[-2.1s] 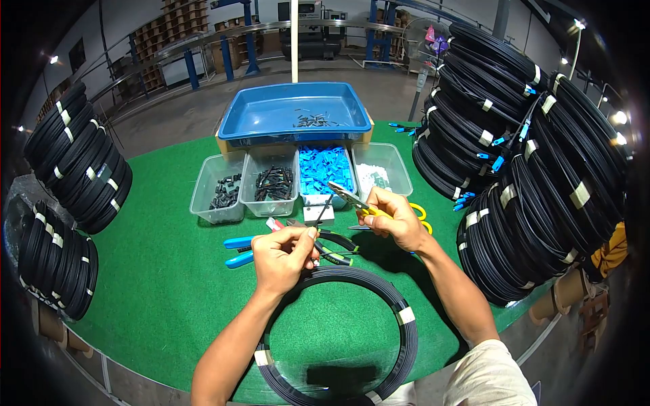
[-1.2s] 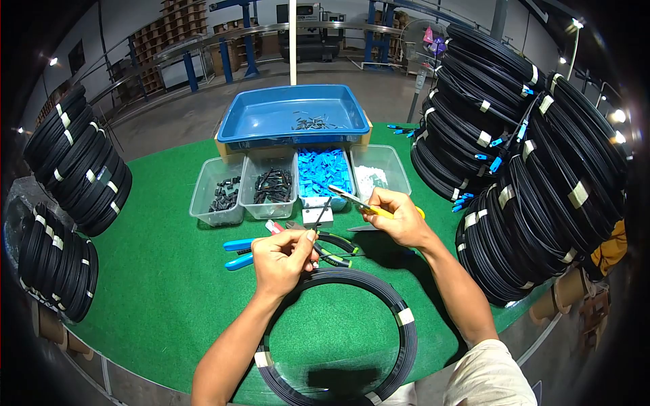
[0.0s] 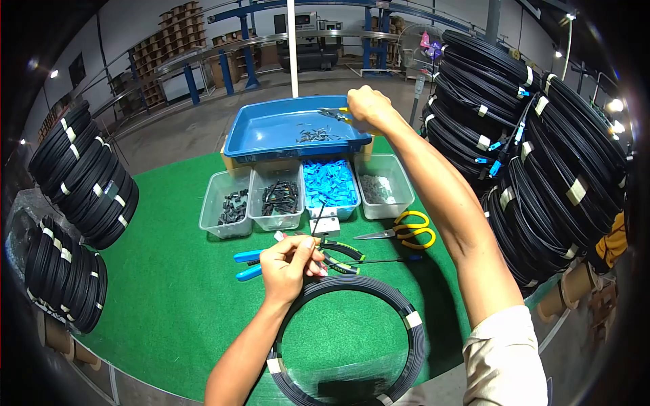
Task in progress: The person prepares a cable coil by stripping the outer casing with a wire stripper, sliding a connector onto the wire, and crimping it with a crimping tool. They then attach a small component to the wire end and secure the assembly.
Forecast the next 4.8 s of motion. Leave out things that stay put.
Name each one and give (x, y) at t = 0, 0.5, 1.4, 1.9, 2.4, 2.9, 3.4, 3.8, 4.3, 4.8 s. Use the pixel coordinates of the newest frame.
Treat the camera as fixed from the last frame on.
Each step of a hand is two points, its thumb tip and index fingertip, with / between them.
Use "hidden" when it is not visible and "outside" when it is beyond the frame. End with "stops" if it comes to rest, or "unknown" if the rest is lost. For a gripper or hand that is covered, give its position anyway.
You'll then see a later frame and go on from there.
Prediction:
yellow-handled wire stripper: (345, 116) (370, 185) hidden hidden (371, 241) stops
left hand: (308, 240)/(317, 242) (307, 239)/(314, 237) (316, 245)/(314, 235) (320, 248)/(316, 238) (313, 243)/(321, 249) (317, 243)/(323, 262) (314, 243)/(321, 262) (315, 242)/(320, 260) (289, 227)/(297, 238) (282, 221)/(292, 221)
right hand: (363, 125)/(359, 118) (388, 197)/(383, 192) (328, 205)/(327, 209) (338, 199)/(342, 211) (355, 207)/(338, 191) (326, 216)/(323, 212) (333, 211)/(331, 207) (322, 226)/(323, 218) (397, 273)/(396, 274) (386, 277)/(376, 274)

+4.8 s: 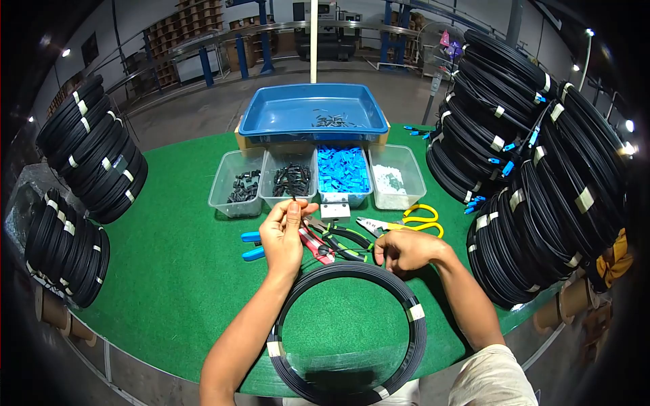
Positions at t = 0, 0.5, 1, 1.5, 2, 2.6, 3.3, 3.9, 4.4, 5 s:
black cable coil: (347, 335) (347, 336) (346, 336) (344, 331) (339, 313) (338, 302) (343, 304) (349, 328) (348, 335) (349, 335)
small black connector boot: hidden hidden hidden hidden hidden hidden hidden (299, 162) (300, 192) (317, 200)
left hand: (295, 202)/(305, 203) (286, 188)/(293, 188) (277, 198)/(280, 197) (266, 168)/(259, 151) (274, 167)/(284, 166) (281, 169)/(291, 164) (303, 187)/(300, 185) (299, 163)/(303, 154) (300, 208)/(293, 175) (316, 212)/(319, 190)
right hand: (393, 268)/(383, 263) (367, 258)/(369, 255) (368, 246)/(368, 247) (346, 175)/(343, 175) (345, 148)/(340, 148) (334, 166)/(333, 165) (342, 167)/(338, 164) (365, 192)/(359, 190) (371, 220)/(367, 216) (378, 213)/(373, 208)

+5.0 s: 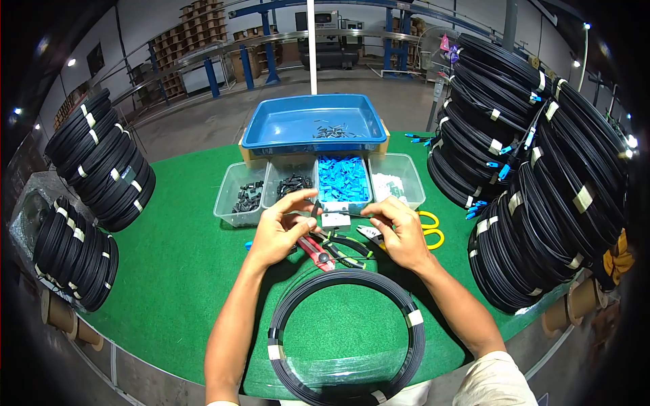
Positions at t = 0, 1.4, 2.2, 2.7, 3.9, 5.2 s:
small black connector boot: (315, 209) (322, 220) (326, 229) (333, 232) (335, 233) (338, 234)
left hand: (314, 221)/(317, 199) (320, 231)/(312, 204) (314, 226)/(317, 208) (317, 230)/(323, 209) (321, 231)/(327, 212) (331, 236)/(337, 225)
right hand: (374, 221)/(369, 216) (378, 229)/(368, 221) (367, 244)/(365, 234) (363, 248)/(365, 237) (363, 247)/(365, 238) (367, 236)/(365, 231)

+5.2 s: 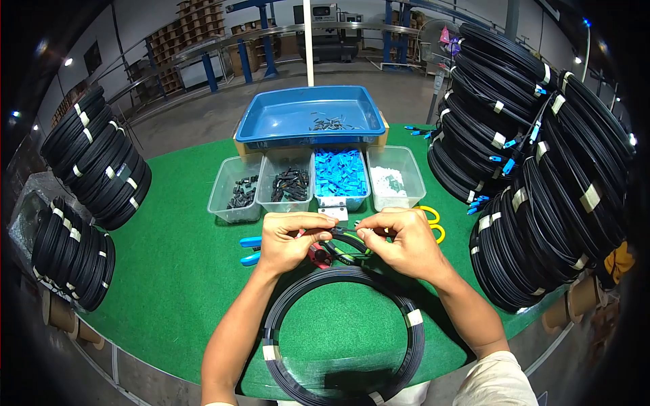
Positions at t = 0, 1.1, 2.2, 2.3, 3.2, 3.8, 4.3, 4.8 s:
small black connector boot: (334, 231) (336, 231) (369, 222) (367, 222) (349, 233) (360, 230) (357, 234) (367, 241)
left hand: (326, 233)/(332, 222) (330, 235)/(329, 224) (325, 225)/(327, 219) (330, 229)/(331, 222) (341, 239)/(342, 223) (352, 237)/(349, 226) (344, 231)/(346, 230) (357, 243)/(358, 233)
right hand: (364, 234)/(362, 228) (363, 234)/(362, 229) (384, 223)/(374, 210) (380, 226)/(375, 214) (361, 238)/(364, 231) (381, 233)/(375, 229) (373, 242)/(375, 233) (374, 242)/(375, 235)

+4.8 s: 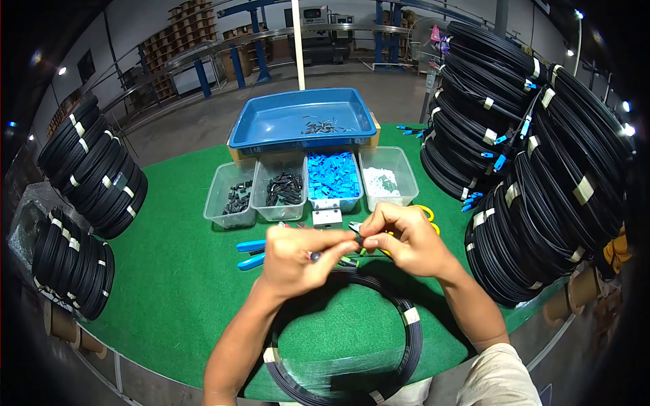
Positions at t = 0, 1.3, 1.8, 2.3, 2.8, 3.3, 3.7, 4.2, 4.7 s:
left hand: (349, 244)/(350, 234) (348, 250)/(348, 238) (348, 246)/(347, 244) (347, 252)/(347, 245) (344, 256)/(351, 247) (353, 257)/(355, 251) (354, 256)/(353, 241) (352, 242)/(352, 239) (334, 250)/(343, 244)
right hand: (366, 243)/(368, 235) (370, 244)/(371, 244) (367, 246)/(370, 249) (365, 249)/(368, 248) (364, 248)/(367, 242) (369, 244)/(369, 240) (377, 251)/(376, 241) (374, 244)/(364, 230) (364, 248)/(359, 239)

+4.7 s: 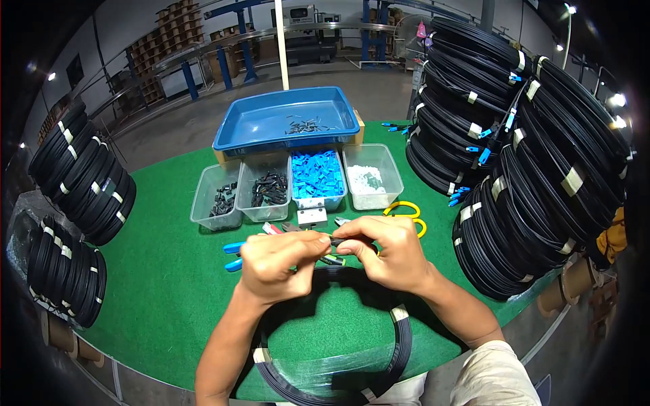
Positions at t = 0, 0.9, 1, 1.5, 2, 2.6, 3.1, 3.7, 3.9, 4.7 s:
small black connector boot: (335, 242) (341, 244) (344, 248) (341, 243) (346, 246) (349, 250) (342, 247) (337, 241) (341, 246) (317, 235)
left hand: (316, 249)/(324, 242) (330, 258)/(332, 246) (333, 263)/(339, 256) (331, 248)/(329, 241) (331, 260)/(337, 252) (332, 266)/(342, 259) (333, 260)/(331, 255) (332, 249)/(325, 245) (330, 262)/(332, 254) (308, 237)/(304, 197)
right hand: (346, 246)/(341, 237) (354, 247)/(343, 240) (353, 252)/(347, 250) (351, 245)/(347, 228) (358, 251)/(353, 245) (356, 254)/(351, 253) (355, 250)/(346, 236) (360, 244)/(348, 234) (350, 248)/(345, 239) (366, 244)/(329, 226)

